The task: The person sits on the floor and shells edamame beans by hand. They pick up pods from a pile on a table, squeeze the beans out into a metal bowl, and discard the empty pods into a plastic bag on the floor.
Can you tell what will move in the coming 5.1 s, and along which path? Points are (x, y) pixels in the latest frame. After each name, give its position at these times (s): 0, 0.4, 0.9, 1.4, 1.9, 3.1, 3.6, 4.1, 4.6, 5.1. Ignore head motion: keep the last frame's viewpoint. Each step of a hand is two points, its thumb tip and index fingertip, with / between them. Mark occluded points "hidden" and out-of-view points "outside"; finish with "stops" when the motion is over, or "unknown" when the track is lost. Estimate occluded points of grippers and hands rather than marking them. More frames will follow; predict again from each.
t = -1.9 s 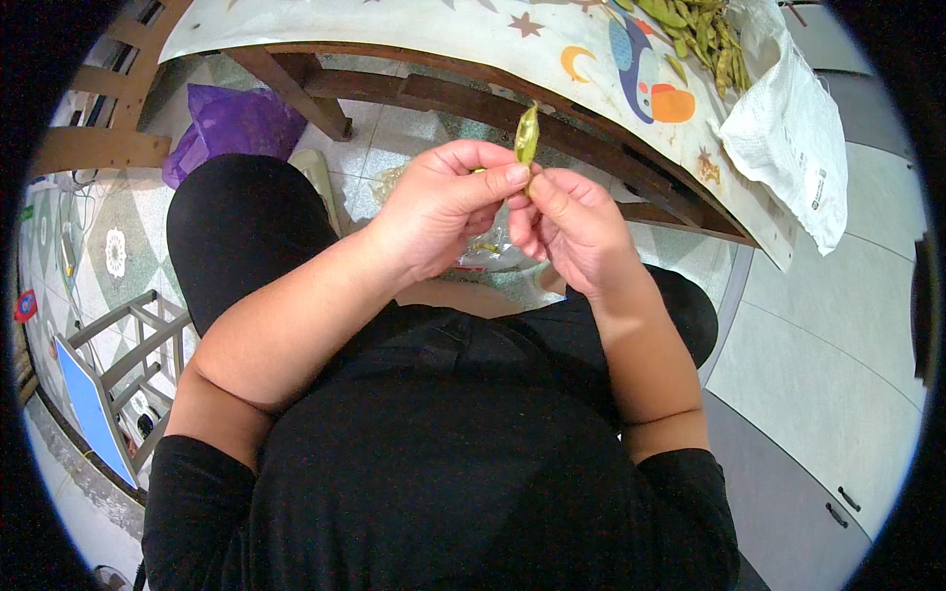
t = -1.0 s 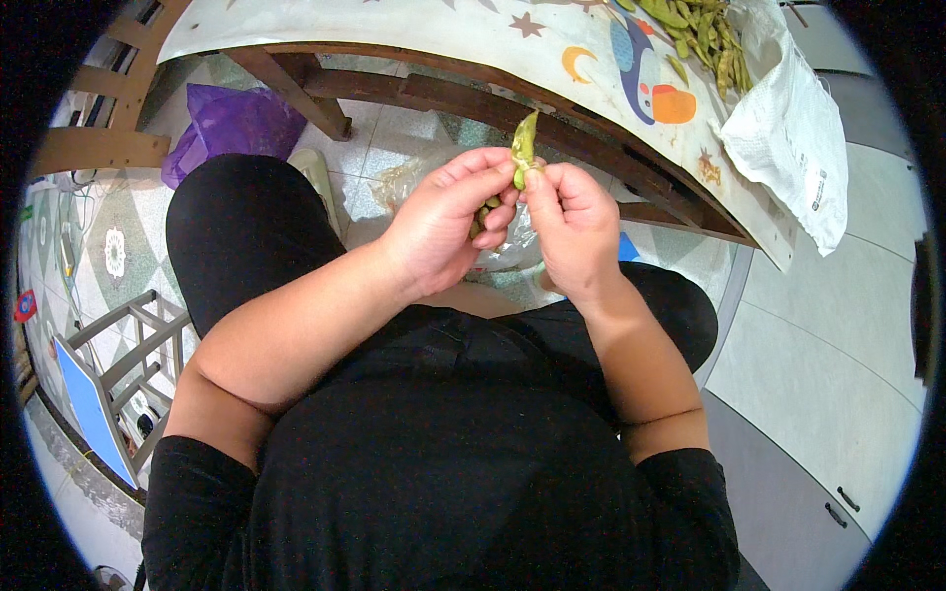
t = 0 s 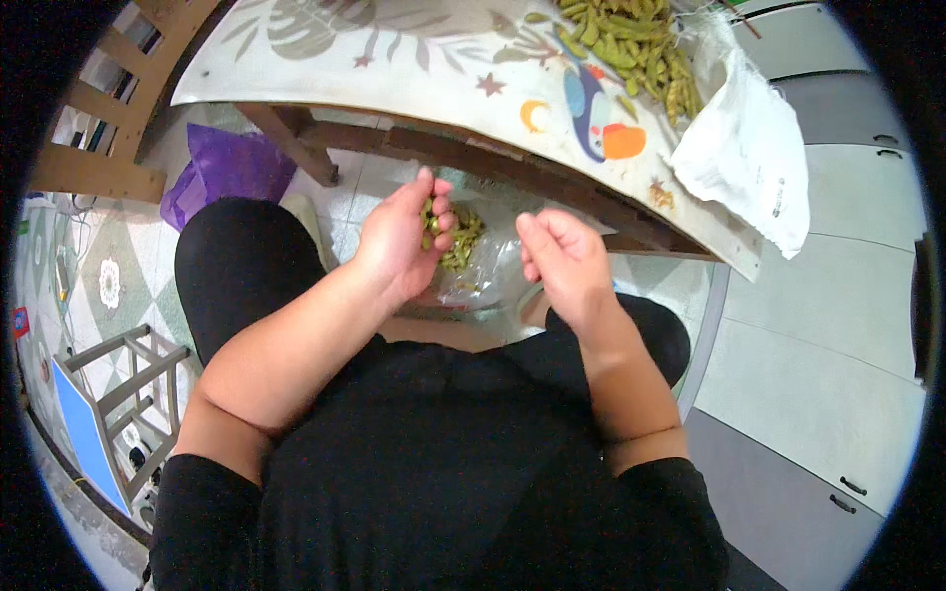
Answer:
yellowish-brown edamame pod: hidden hidden hidden (638, 132) (617, 154) (491, 196) (497, 235) (491, 238) (490, 227) (485, 223)
left hand: (427, 174)/(444, 187) (448, 169)/(456, 200) (442, 173)/(455, 189) (459, 180)/(473, 198) unknown
right hand: (518, 221)/(522, 252) (607, 47)/(597, 61) outside (668, 147)/(651, 131) (649, 184)/(642, 164) (506, 233)/(513, 206) (497, 258)/(495, 244) (501, 241)/(485, 251) (502, 229)/(489, 237) (496, 240)/(501, 233)

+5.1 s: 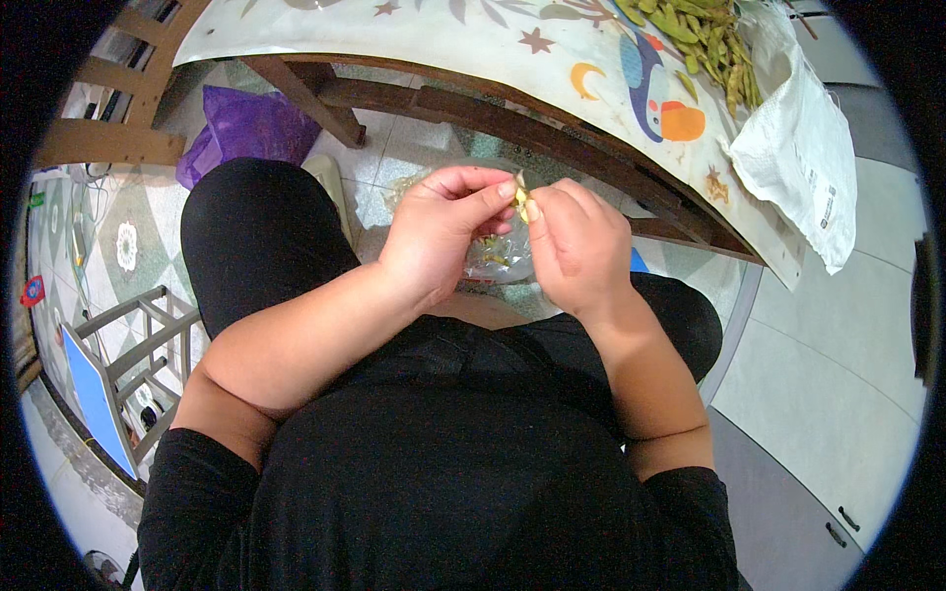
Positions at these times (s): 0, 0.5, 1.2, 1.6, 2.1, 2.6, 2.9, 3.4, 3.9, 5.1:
yellowish-brown edamame pod: (522, 198) (528, 192) (530, 178) (516, 177) (510, 180) (504, 182) (515, 179) (510, 179) (530, 173) hidden
handful of shelled beans: hidden hidden hidden hidden hidden hidden hidden hidden (496, 207) (478, 215)
left hand: (504, 186)/(510, 183) (509, 189)/(515, 177) (521, 198)/(525, 197) (512, 190)/(505, 192) (496, 182)/(505, 188) (496, 189)/(508, 184) (505, 188)/(511, 186) (511, 192)/(518, 188) (500, 187)/(509, 185) (494, 171)/(506, 191)
right hand: (533, 217)/(540, 210) (540, 205)/(542, 198) (543, 191)/(542, 191) (529, 208)/(527, 206) (531, 217)/(534, 204) (523, 214)/(530, 206) (530, 195)/(532, 196) (536, 190)/(537, 178) (542, 191)/(542, 180) (683, 46)/(690, 37)

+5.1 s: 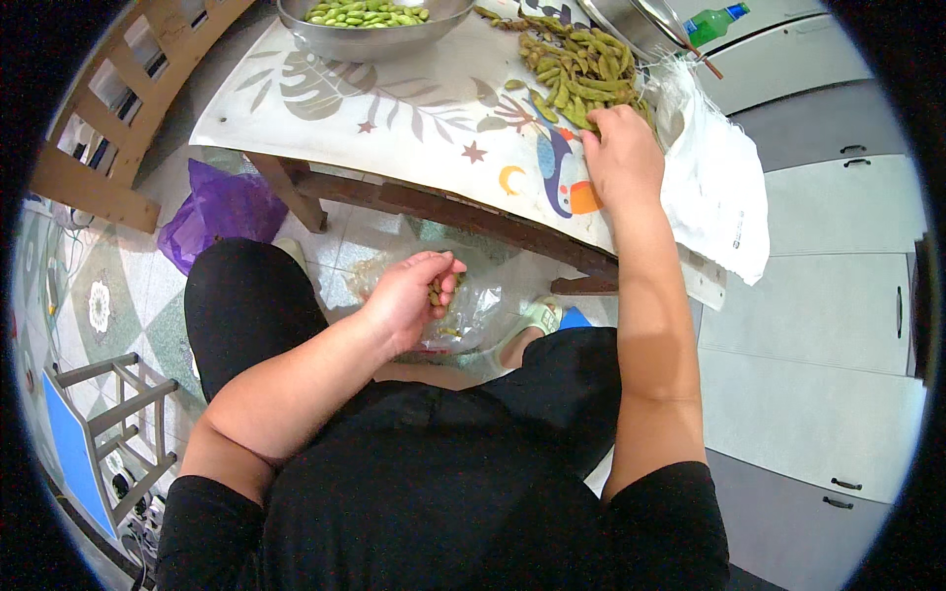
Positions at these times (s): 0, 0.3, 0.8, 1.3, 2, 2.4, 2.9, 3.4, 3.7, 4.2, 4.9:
long green edamame pod: hidden (590, 152) (485, 293) (480, 309) (486, 300) (479, 308) (480, 310) (483, 308) (484, 293) (483, 280) (479, 276)
handful of shelled beans: (436, 291) (438, 286) (441, 275) hidden hidden hidden hidden hidden hidden (451, 275) (446, 281)
left hand: (448, 255)/(458, 271) (457, 258)/(468, 268) (473, 281)/(476, 271) (475, 293)/(463, 291) (474, 288)/(481, 276) (463, 289)/(471, 288) (465, 283)/(473, 285) (474, 282)/(469, 287) (465, 268)/(475, 270) (466, 265)/(470, 268) (473, 275)/(472, 280)
right hand: (593, 132)/(599, 122) (606, 178)/(596, 175) (492, 285)/(483, 284) (487, 292)/(484, 306) (494, 282)/(488, 300) (486, 291)/(483, 304) (488, 293)/(475, 304) (488, 284)/(482, 298) (492, 275)/(483, 288) (486, 266)/(483, 268) (486, 267)/(485, 266)

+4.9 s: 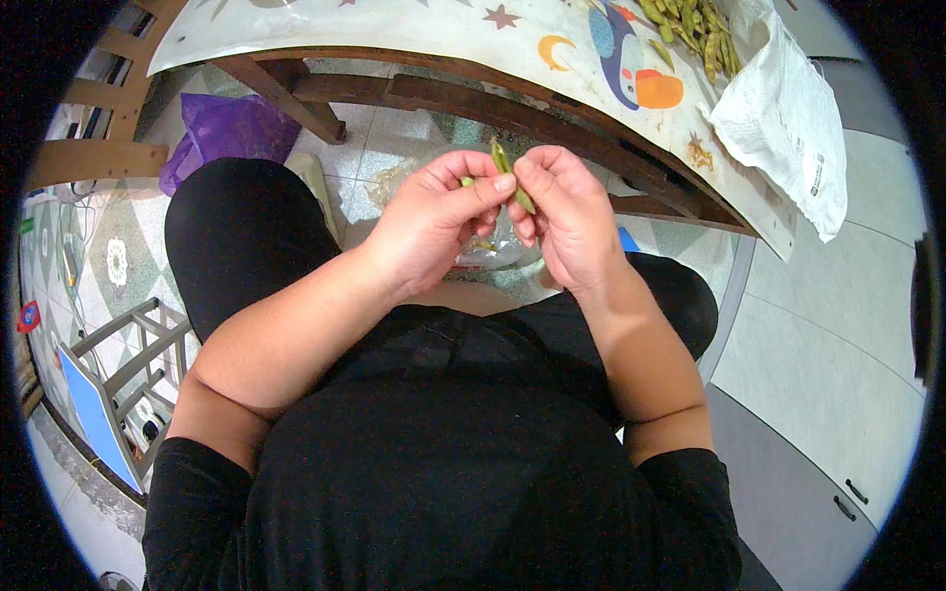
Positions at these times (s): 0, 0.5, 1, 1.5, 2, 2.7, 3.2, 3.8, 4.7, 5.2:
long green edamame pod: (511, 177) (501, 179) (496, 176) (506, 168) (495, 162) (499, 170) (507, 158) (517, 159) (535, 195) hidden
handful of shelled beans: (467, 183) (471, 197) (475, 210) (462, 182) (459, 179) hidden hidden hidden hidden (481, 214)
left hand: (502, 175)/(502, 182) (483, 174)/(486, 179) (484, 178)/(494, 175) (493, 173)/(501, 165) (497, 175)/(498, 172) (492, 175)/(495, 181) (500, 183)/(505, 181) (500, 178)/(506, 176) (505, 181)/(517, 171) (494, 176)/(511, 174)
right hand: (521, 165)/(521, 166) (515, 181)/(516, 189) (509, 179)/(512, 185) (519, 168)/(520, 170) (516, 167)/(511, 181) (521, 172)/(511, 198) (510, 180)/(519, 193) (536, 165)/(530, 191) (537, 173)/(545, 213) (526, 188)/(519, 202)

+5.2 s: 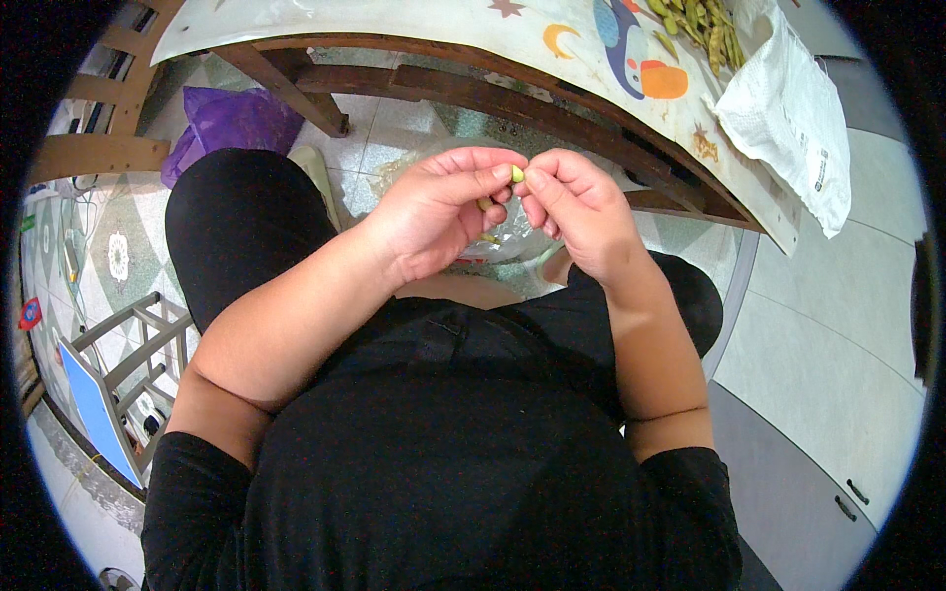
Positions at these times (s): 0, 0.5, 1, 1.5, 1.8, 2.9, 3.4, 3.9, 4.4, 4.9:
handful of shelled beans: (485, 202) (442, 149) hidden hidden hidden (457, 163) (452, 166) (455, 170) (456, 174) hidden
left hand: (498, 165)/(516, 162) (431, 109)/(452, 119) (453, 120)/(461, 144) (478, 127)/(495, 136) (495, 143)/(504, 164) (510, 168)/(523, 151) (513, 181)/(528, 171) (503, 168)/(513, 159) (510, 168)/(525, 157) (501, 147)/(515, 143)
right hand: (530, 176)/(523, 190) (524, 194)/(536, 190) (540, 186)/(561, 206) (663, 2)/outside outside (547, 171)/(526, 168) (525, 188)/(498, 198) (517, 180)/(492, 194) (533, 172)/(520, 199) (511, 172)/(502, 181)

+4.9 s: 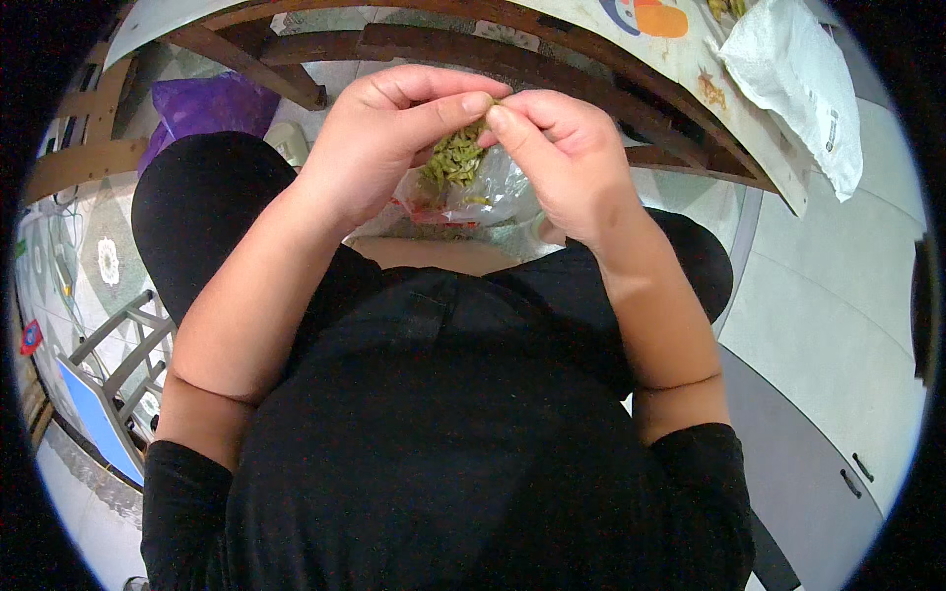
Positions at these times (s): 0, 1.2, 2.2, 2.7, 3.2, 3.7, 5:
right hand: (490, 121)/(481, 132) (472, 151)/(468, 136) (451, 183)/(454, 175) (439, 190)/(447, 178) (461, 183)/(465, 169) (501, 145)/(498, 138) unknown

